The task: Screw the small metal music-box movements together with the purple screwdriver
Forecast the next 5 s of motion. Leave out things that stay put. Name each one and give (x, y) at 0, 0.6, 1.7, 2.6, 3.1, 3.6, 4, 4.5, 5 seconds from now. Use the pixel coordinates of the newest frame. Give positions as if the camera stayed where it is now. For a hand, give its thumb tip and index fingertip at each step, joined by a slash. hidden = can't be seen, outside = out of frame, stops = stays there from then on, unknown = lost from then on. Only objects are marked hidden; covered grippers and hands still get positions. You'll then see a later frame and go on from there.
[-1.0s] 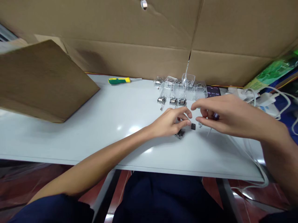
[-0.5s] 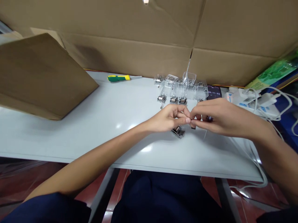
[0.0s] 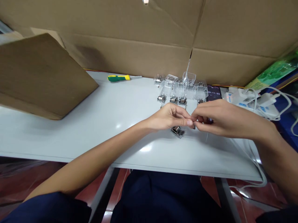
purple screwdriver: (209, 125) (215, 128) (206, 144) (208, 120) (211, 123) (216, 135) (218, 141) (218, 131) (226, 124)
metal music-box movement: (177, 131) (177, 131) (168, 117) (166, 121) hidden hidden hidden (167, 117) (163, 126)
small flat metal plate: hidden hidden (177, 129) (186, 106) (187, 115) (193, 124) stops
left hand: (195, 125)/(195, 124) (178, 139)/(190, 139) (171, 120)/(171, 121) (186, 111)/(184, 113) (182, 116)/(182, 119) (181, 115)/(182, 118) (181, 116)/(181, 119) (164, 120)/(178, 120) (158, 132)/(175, 127)
right hand: (198, 124)/(199, 129) (207, 122)/(208, 124) (183, 131)/(176, 133) (188, 110)/(190, 112) (192, 122)/(184, 115) (197, 126)/(196, 122) (197, 127)/(197, 124) (201, 122)/(200, 118) (210, 120)/(213, 121)

